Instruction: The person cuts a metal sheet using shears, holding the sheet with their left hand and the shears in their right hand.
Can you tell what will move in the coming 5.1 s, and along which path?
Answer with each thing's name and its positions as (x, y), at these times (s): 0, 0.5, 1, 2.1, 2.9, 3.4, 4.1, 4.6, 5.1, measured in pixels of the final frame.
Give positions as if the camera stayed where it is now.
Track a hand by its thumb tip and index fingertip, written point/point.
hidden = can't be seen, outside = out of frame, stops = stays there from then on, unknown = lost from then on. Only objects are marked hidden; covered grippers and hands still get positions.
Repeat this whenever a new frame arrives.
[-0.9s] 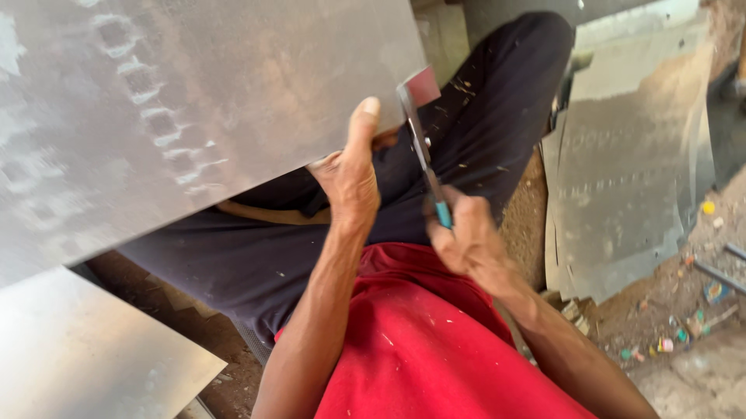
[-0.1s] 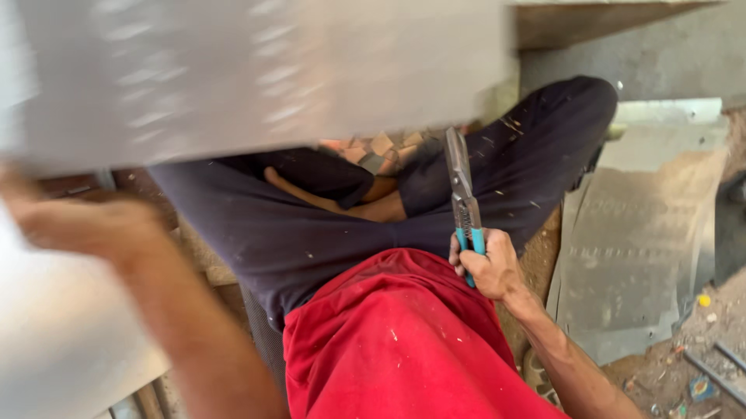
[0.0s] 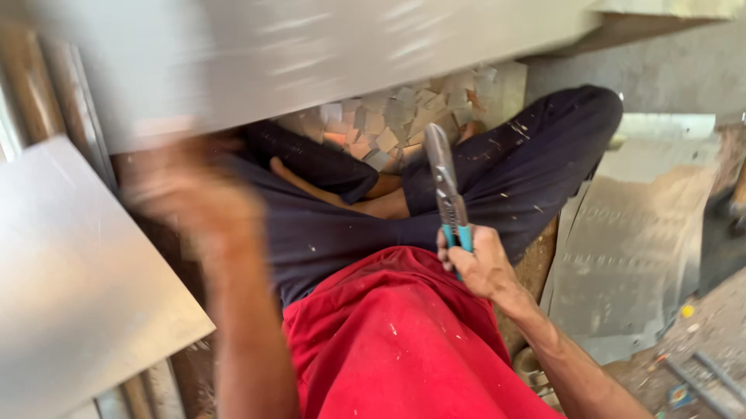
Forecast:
large gray metal sheet: (303, 52) (386, 55) (359, 60) (289, 91) (271, 66) (264, 64) (375, 56) (402, 63) (316, 67)
metal shears with teal handles: (449, 198) (370, 184) (359, 173) (453, 179) (467, 192) (456, 187) (369, 179) (385, 182) (463, 179)
left hand: (168, 131)/(176, 119) (291, 129)/(292, 120) (282, 130)/(285, 123) (431, 115)/(427, 111) (448, 111)/(420, 99) (249, 128)/(243, 119) (304, 129)/(305, 124) (278, 53)/(296, 93) (450, 98)/(446, 94)
right hand: (454, 251)/(441, 248) (390, 244)/(364, 217) (380, 232)/(374, 225) (448, 243)/(430, 210) (470, 245)/(466, 241) (458, 238)/(451, 239) (390, 245)/(368, 219) (407, 240)/(407, 237) (453, 239)/(432, 209)

